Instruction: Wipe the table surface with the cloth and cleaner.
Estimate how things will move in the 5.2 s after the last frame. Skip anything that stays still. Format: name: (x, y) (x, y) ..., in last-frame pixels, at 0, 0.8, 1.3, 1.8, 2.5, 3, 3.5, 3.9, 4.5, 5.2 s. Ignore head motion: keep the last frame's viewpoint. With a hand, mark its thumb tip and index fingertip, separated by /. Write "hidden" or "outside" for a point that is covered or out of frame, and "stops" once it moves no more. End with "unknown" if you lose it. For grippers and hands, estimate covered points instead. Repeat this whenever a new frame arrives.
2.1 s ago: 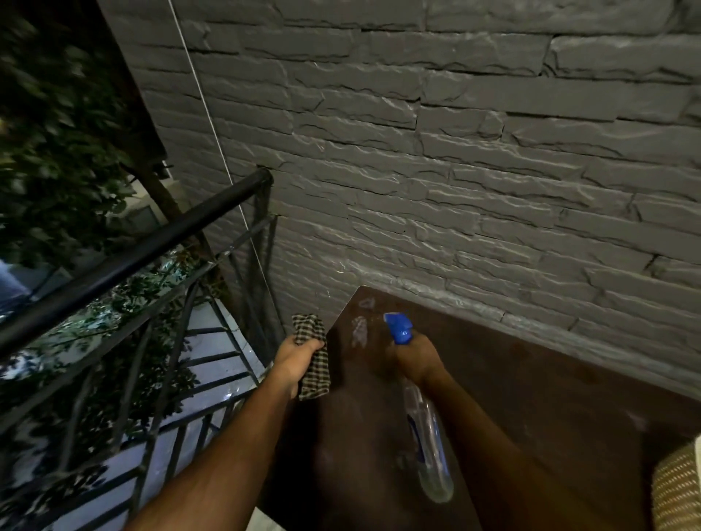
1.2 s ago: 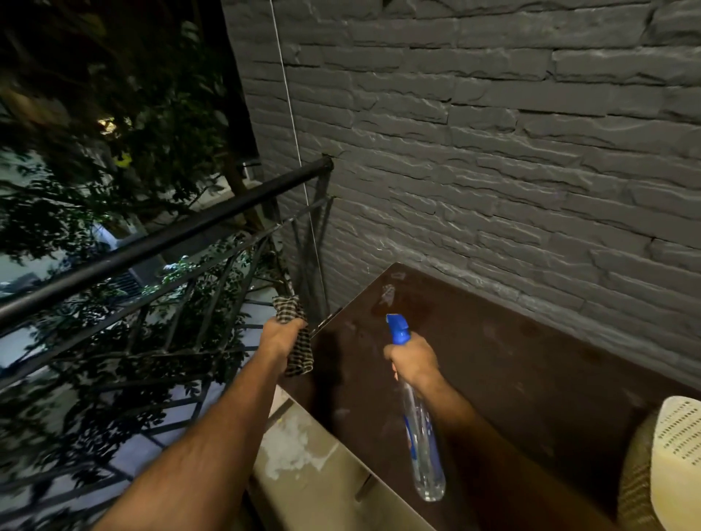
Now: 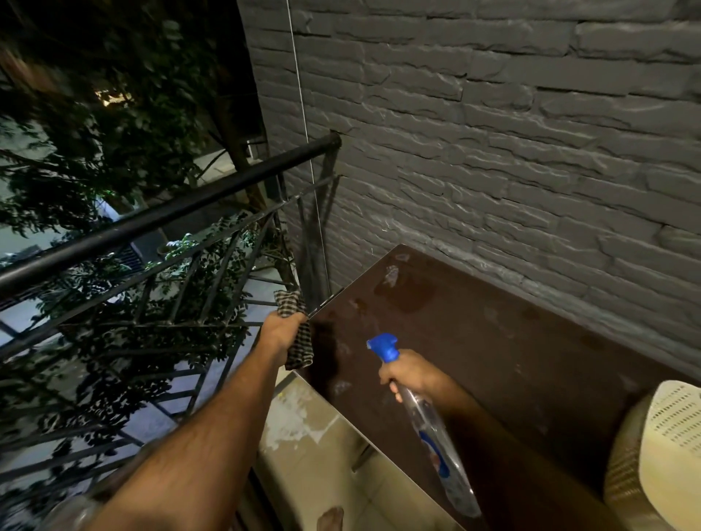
checkered cloth: (297, 331) (318, 318) (367, 287) (367, 301) (374, 244) (394, 238) (411, 247) (413, 247) (424, 269) (409, 246)
clear spray bottle with blue nozzle: (427, 427) (478, 384) (505, 352) (499, 391) (430, 284) (437, 281) (436, 279) (431, 280) stops
left hand: (305, 314)/(299, 317) (327, 301)/(317, 301) (378, 273)/(373, 271) (378, 286)/(366, 283) (376, 232)/(372, 237) (395, 236)/(390, 233) (406, 248)/(406, 244) (407, 246)/(406, 245) (414, 269)/(414, 266) (410, 255)/(410, 253)
right hand: (385, 384)/(392, 380) (463, 320)/(469, 322) (490, 287)/(495, 295) (469, 325)/(478, 328) (415, 243)/(420, 244) (424, 248)/(432, 250) (423, 246)/(429, 253) (424, 241)/(429, 250) (430, 239)/(433, 246) (424, 245)/(425, 254)

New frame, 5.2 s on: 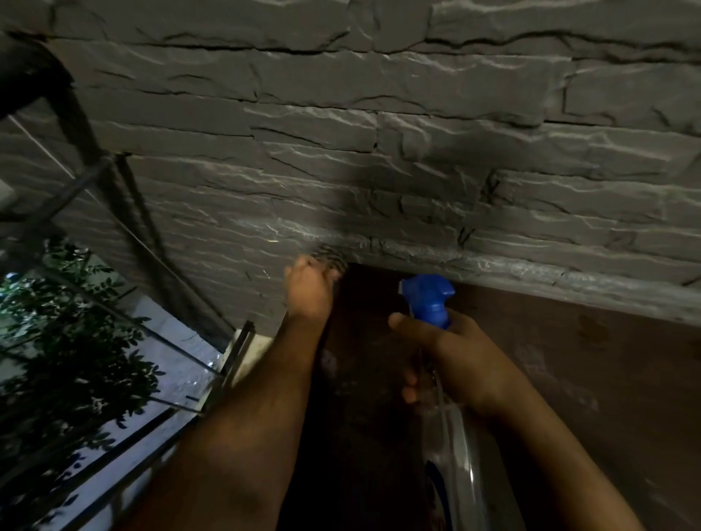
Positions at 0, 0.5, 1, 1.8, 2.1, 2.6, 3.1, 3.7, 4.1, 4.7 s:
checkered cloth: (330, 264) (364, 351) (333, 360) (329, 413) (334, 387) (323, 457) (302, 474) (275, 432) (265, 462) (297, 504)
clear spray bottle with blue nozzle: (448, 422) (432, 446) (442, 457) (408, 499) (407, 529) outside outside outside outside outside
left hand: (340, 282)/(336, 274) (348, 360)/(353, 343) (316, 357)/(323, 338) (301, 413)/(314, 388) (315, 397)/(324, 370) (284, 460)/(308, 431) (271, 485)/(290, 447) (252, 448)/(263, 409) (238, 477)/(255, 438) (274, 520)/(294, 480)
right hand: (390, 319)/(400, 336) (379, 328)/(388, 347) (387, 337)/(393, 348) (354, 364)/(365, 372) (348, 384)/(356, 384) (358, 435)/(365, 432) (376, 501)/(383, 483) outside outside outside

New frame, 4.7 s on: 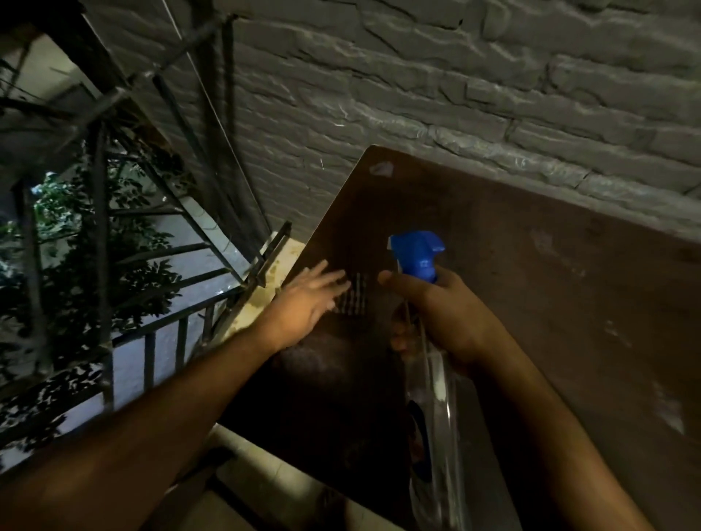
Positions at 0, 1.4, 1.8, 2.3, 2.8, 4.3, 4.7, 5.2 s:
checkered cloth: (349, 294) (298, 423) (306, 406) (310, 434) (330, 441) (339, 346) (362, 254) (394, 172)
clear spray bottle with blue nozzle: (430, 383) (410, 469) (422, 461) (443, 464) (468, 475) (524, 445) (484, 338) (523, 244)
left hand: (332, 301)/(349, 279) (267, 440)/(297, 412) (276, 425)/(306, 395) (264, 443)/(306, 417) (279, 452)/(326, 430) (323, 354)/(338, 323) (347, 253)/(356, 231) (388, 175)/(380, 164)
right hand: (385, 274)/(387, 276) (342, 352)/(349, 353) (354, 345)/(362, 351) (377, 346)/(382, 349) (404, 351)/(401, 353) (470, 334)/(464, 339) (445, 257)/(451, 264) (501, 168)/(505, 183)

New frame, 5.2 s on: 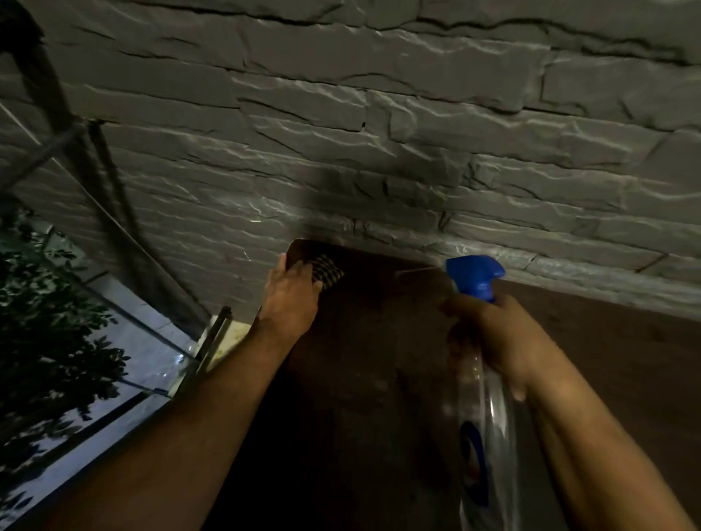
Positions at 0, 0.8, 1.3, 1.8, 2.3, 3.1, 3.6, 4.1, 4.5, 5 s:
checkered cloth: (324, 273) (323, 263) (418, 284) (377, 259) (461, 280) (362, 264) (381, 271) (367, 295) (391, 420) (412, 349)
clear spray bottle with blue nozzle: (484, 405) (523, 443) (525, 436) (521, 435) (517, 439) (553, 479) (546, 487) (543, 487) (523, 497) (502, 512)
left hand: (317, 279)/(307, 264) (320, 267)/(305, 252) (394, 281)/(381, 273) (383, 264)/(366, 264) (462, 291)/(450, 288) (371, 280)/(365, 262) (379, 274)/(375, 256) (366, 301)/(365, 281) (369, 424)/(379, 398) (400, 357)/(403, 332)
right hand: (439, 301)/(447, 311) (467, 344)/(474, 353) (484, 348)/(494, 344) (483, 346)/(489, 349) (482, 350)/(487, 351) (509, 369)/(515, 369) (507, 372)/(513, 372) (503, 372)/(505, 369) (488, 381)/(485, 373) (470, 378)/(468, 374)

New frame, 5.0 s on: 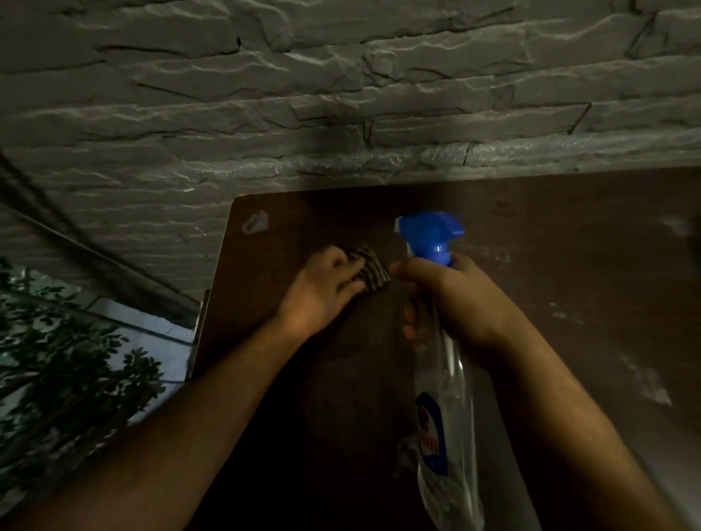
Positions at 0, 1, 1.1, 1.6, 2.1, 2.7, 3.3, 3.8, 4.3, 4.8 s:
checkered cloth: (368, 269) (298, 337) (305, 312) (294, 408) (364, 510) (387, 480) (337, 470) (326, 470) outside outside
clear spray bottle with blue nozzle: (441, 372) (525, 520) outside outside outside outside outside outside outside outside
left hand: (357, 279)/(357, 257) (292, 351)/(286, 328) (306, 325)/(295, 305) (287, 426)/(283, 397) outside/(349, 490) (373, 518)/(370, 472) (332, 493)/(318, 457) (322, 492)/(304, 456) outside outside
right hand: (392, 266)/(396, 265) (438, 384)/(442, 369) (447, 406)/(450, 392) (473, 499)/(474, 484) (455, 517)/(458, 497) outside outside outside outside outside

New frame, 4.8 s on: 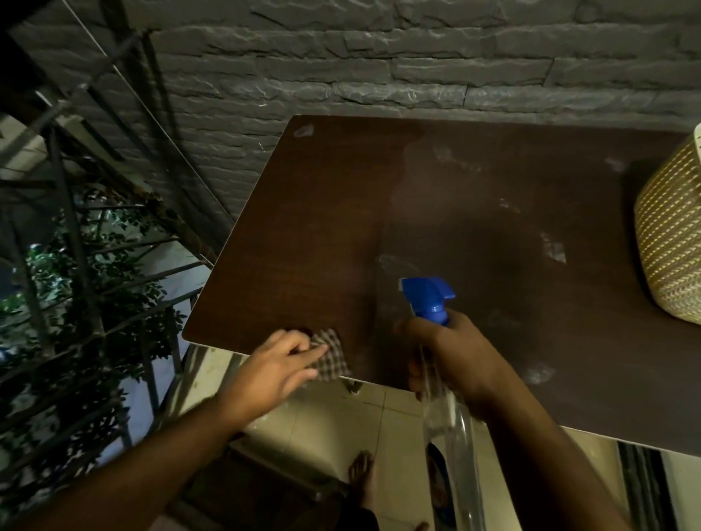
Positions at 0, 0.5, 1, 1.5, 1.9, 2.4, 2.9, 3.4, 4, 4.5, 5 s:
checkered cloth: (326, 355) (369, 347) (348, 257) (353, 260) (340, 180) (364, 121) (365, 119) (365, 119) (369, 125) (376, 146) (380, 165)
clear spray bottle with blue nozzle: (447, 418) (447, 431) (465, 429) (485, 379) (462, 259) (444, 153) (463, 142) (460, 165) (456, 203) (465, 265) (470, 257)
left hand: (314, 370)/(324, 346) (349, 364)/(355, 342) (345, 261)/(341, 249) (349, 265)/(351, 248) (337, 179)/(331, 172) (362, 120)/(356, 115) (364, 118)/(357, 114) (363, 119)/(357, 113) (367, 127)/(362, 119) (375, 148)/(368, 140) (379, 169)/(372, 159)
right hand: (396, 327)/(403, 327) (400, 331)/(406, 333) (416, 333)/(424, 331) (441, 299)/(446, 307) (428, 204)/(436, 209) (422, 116)/(431, 122) (452, 95)/(456, 106) (438, 127)/(445, 138) (429, 175)/(438, 182) (432, 228)/(439, 236) (437, 221)/(446, 226)

